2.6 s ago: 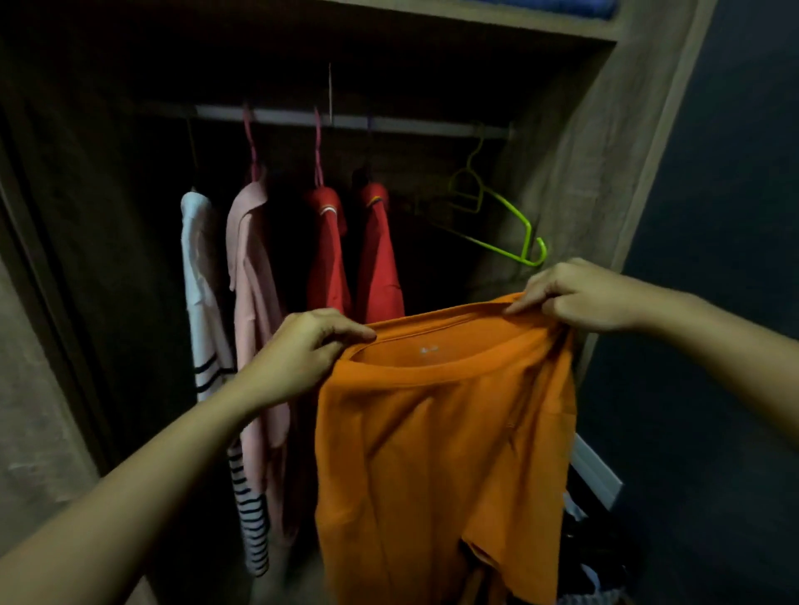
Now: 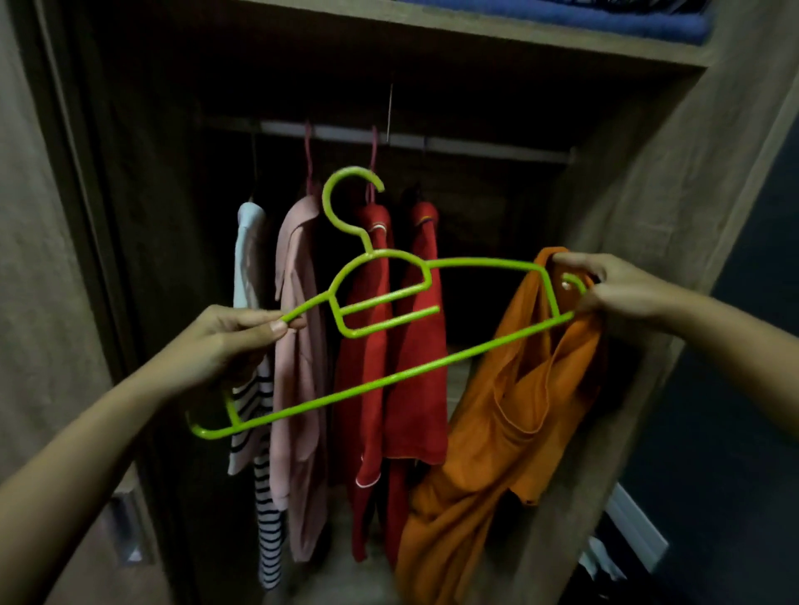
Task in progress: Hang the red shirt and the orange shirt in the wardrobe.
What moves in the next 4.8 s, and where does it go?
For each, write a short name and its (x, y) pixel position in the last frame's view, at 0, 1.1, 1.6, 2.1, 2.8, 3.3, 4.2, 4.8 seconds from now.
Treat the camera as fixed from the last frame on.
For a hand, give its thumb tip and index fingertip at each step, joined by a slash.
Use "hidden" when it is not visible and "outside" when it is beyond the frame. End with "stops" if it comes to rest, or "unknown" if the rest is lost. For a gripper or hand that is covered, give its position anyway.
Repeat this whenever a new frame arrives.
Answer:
orange t-shirt: (499, 424) (504, 464) (422, 505) (362, 465) (320, 428) (432, 453) (522, 378) (501, 339)
green plastic hanger: (385, 299) (442, 295) (436, 349) (387, 304) (347, 253) (484, 293) (526, 237) (499, 197)
left hand: (298, 321)/(308, 329) (374, 486)/(376, 475) (336, 371)/(328, 359) (272, 327)/(274, 289) (209, 265)/(222, 273) (419, 314)/(398, 321) (451, 251)/(431, 218) (442, 254)/(428, 215)
right hand: (572, 314)/(537, 266) (477, 249)/(461, 239) (464, 318)/(443, 299) (488, 301)/(480, 331) (517, 322)/(511, 330) (460, 282)/(485, 260) (532, 264)/(533, 222) (493, 212)/(483, 208)

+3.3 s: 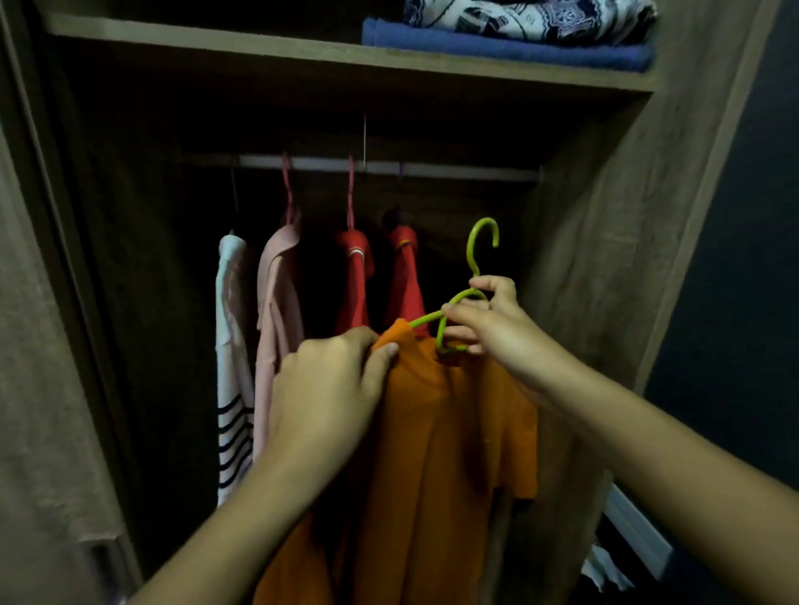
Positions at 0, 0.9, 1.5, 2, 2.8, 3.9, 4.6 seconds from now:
orange t-shirt: (424, 474) (511, 391) (488, 352) (485, 390) (480, 381) stops
green plastic hanger: (464, 312) (503, 254) (475, 216) (474, 221) (472, 215) (472, 215) hidden
wooden sliding wardrobe door: (44, 412) (44, 412) (44, 412) (44, 412) (44, 412) outside (203, 377)
left hand: (400, 338)/(381, 345) (432, 271)/(411, 240) (424, 274)/(408, 237) (433, 260)/(400, 227) (171, 477)/(175, 423) (115, 492)/(165, 437) (375, 480)/(410, 436)
right hand: (440, 303)/(463, 280) (510, 280)/(509, 239) (471, 230)/(461, 227) (467, 240)/(468, 220) outside/(246, 567) outside/(136, 582) (386, 601)/(367, 559)

